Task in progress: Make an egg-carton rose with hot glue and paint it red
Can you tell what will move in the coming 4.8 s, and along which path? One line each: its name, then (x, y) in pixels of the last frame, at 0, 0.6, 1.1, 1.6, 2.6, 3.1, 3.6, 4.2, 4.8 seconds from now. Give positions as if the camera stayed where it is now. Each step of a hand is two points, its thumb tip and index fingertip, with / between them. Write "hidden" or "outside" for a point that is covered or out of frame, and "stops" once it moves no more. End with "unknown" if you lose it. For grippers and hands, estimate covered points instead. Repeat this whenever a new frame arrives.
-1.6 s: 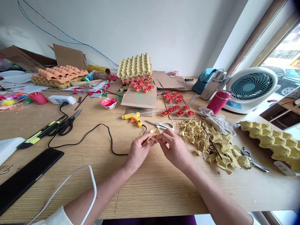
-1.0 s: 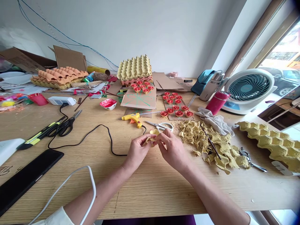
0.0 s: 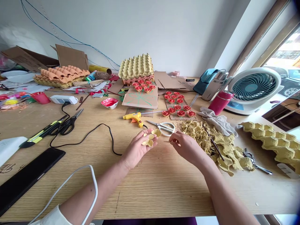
yellow egg-carton flower cup: (149, 141) (152, 140) (153, 140) (156, 141) (160, 152) (160, 151) (138, 126) (140, 128) (141, 129)
left hand: (150, 136)/(152, 131) (157, 143)/(156, 130) (159, 145)/(158, 131) (158, 149)/(159, 135) (161, 160)/(164, 147) (160, 160)/(162, 148) (143, 130)/(138, 123) (144, 132)/(140, 125) (144, 133)/(140, 126)
right hand: (173, 141)/(171, 144) (166, 140)/(162, 139) (160, 145)/(156, 147) (165, 143)/(160, 145) (165, 147)/(162, 149) (166, 146)/(163, 147) (160, 146)/(153, 144) (155, 147)/(150, 145) (154, 146)/(151, 148)

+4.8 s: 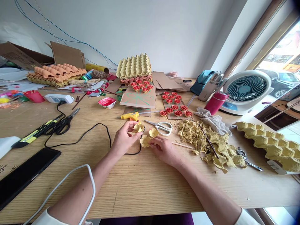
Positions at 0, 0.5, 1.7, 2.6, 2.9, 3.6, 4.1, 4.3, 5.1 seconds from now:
yellow egg-carton flower cup: (139, 128) (136, 126) (133, 135) stops
yellow egg-carton petal piece: (145, 141) (143, 137) (146, 137) (153, 142) (154, 143) (156, 148) (154, 147) stops
left hand: (142, 132)/(138, 126) (140, 130)/(135, 123) (148, 142)/(147, 134) (153, 142)/(154, 140) (155, 146)/(153, 141) (151, 149)/(153, 147) (150, 147)/(150, 146) (150, 148)/(150, 146) (148, 149)/(150, 147)
right hand: (152, 146)/(149, 147) (149, 143)/(145, 144) (155, 139)/(154, 138) (156, 138)/(154, 140) (156, 139)/(156, 140) (156, 141)/(155, 142) (162, 151)/(155, 146) (161, 151)/(153, 146) (158, 148)/(152, 148)

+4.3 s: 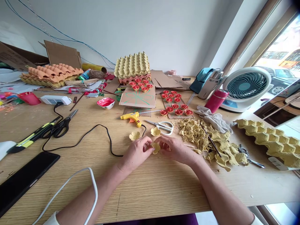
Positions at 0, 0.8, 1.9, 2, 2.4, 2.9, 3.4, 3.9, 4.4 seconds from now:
yellow egg-carton petal piece: (156, 148) (155, 148) (151, 146) (151, 147) (150, 147) (152, 147) stops
right hand: (163, 151)/(155, 147) (160, 149)/(154, 149) (155, 147)/(153, 146) stops

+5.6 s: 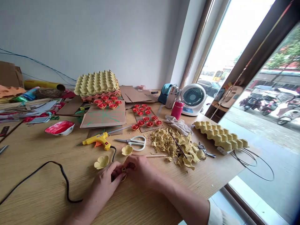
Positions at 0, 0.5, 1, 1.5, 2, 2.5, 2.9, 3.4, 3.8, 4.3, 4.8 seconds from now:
yellow egg-carton petal piece: (124, 172) (123, 174) (124, 169) (131, 173) (132, 173) (133, 179) (138, 186) (120, 159) (110, 156) stops
yellow hot glue gun: (98, 139) (98, 139) (98, 139) (98, 139) (98, 140) (93, 137) (108, 134) (143, 136) (135, 150) (134, 153) (134, 154)
left hand: (123, 172)/(123, 172) (124, 172)/(122, 171) (123, 173)/(123, 175) (127, 179)/(129, 177) (130, 180)/(131, 177) (132, 187)/(132, 184) (133, 195)/(135, 193) (117, 171)/(117, 168) (110, 163)/(107, 158) stops
right hand: (128, 171)/(124, 171) (128, 172)/(122, 171) (128, 167)/(125, 164) (116, 145)/(115, 144) (100, 142)/(102, 139) (95, 145)/(99, 144) (108, 145)/(111, 144) (145, 147)/(141, 148) (139, 157)/(134, 165) (139, 159)/(134, 169) (139, 162)/(135, 171)

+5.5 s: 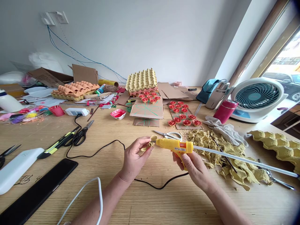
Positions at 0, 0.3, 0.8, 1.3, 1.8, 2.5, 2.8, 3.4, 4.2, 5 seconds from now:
yellow egg-carton petal piece: (153, 141) (153, 141) (153, 141) (152, 141) (150, 141) (166, 158) (165, 158) (165, 165) stops
yellow hot glue gun: (177, 146) (177, 145) (176, 144) (179, 143) (183, 134) (177, 135) stops
left hand: (152, 147)/(151, 141) (152, 147)/(151, 141) (152, 147)/(150, 142) (151, 147)/(150, 142) (150, 146)/(149, 143) (163, 161)/(164, 161) (162, 161)/(163, 161) (162, 165)/(163, 164) (161, 167)/(163, 165) (161, 168)/(163, 166)
right hand: (181, 154)/(175, 162) (181, 153)/(175, 162) (181, 152)/(176, 162) (183, 149)/(175, 159) (184, 142)/(183, 146) (179, 140)/(183, 143) (179, 140)/(180, 138) (170, 161)/(166, 163) (170, 165)/(167, 167) (170, 165)/(169, 168)

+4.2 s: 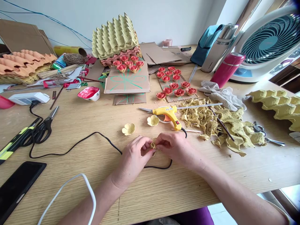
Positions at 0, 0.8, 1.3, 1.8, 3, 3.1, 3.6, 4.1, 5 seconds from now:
yellow egg-carton petal piece: (153, 146) (153, 147) (153, 146) (152, 142) (150, 140) (149, 140) (147, 139) (150, 140) (153, 139)
left hand: (150, 149)/(152, 148) (150, 150)/(153, 148) (149, 147)/(152, 148) (149, 146)/(151, 146) (150, 143)/(147, 144) (149, 142)/(148, 144) (145, 141)/(148, 143) (147, 143)/(150, 142) (148, 146)/(154, 138)
right hand: (161, 146)/(156, 149) (161, 145)/(159, 149) (161, 144)/(154, 145) (160, 138)/(161, 141) (157, 131)/(163, 135) (165, 124)/(166, 134) (151, 141)/(150, 135) (151, 145)/(150, 141) (154, 142)/(153, 139)

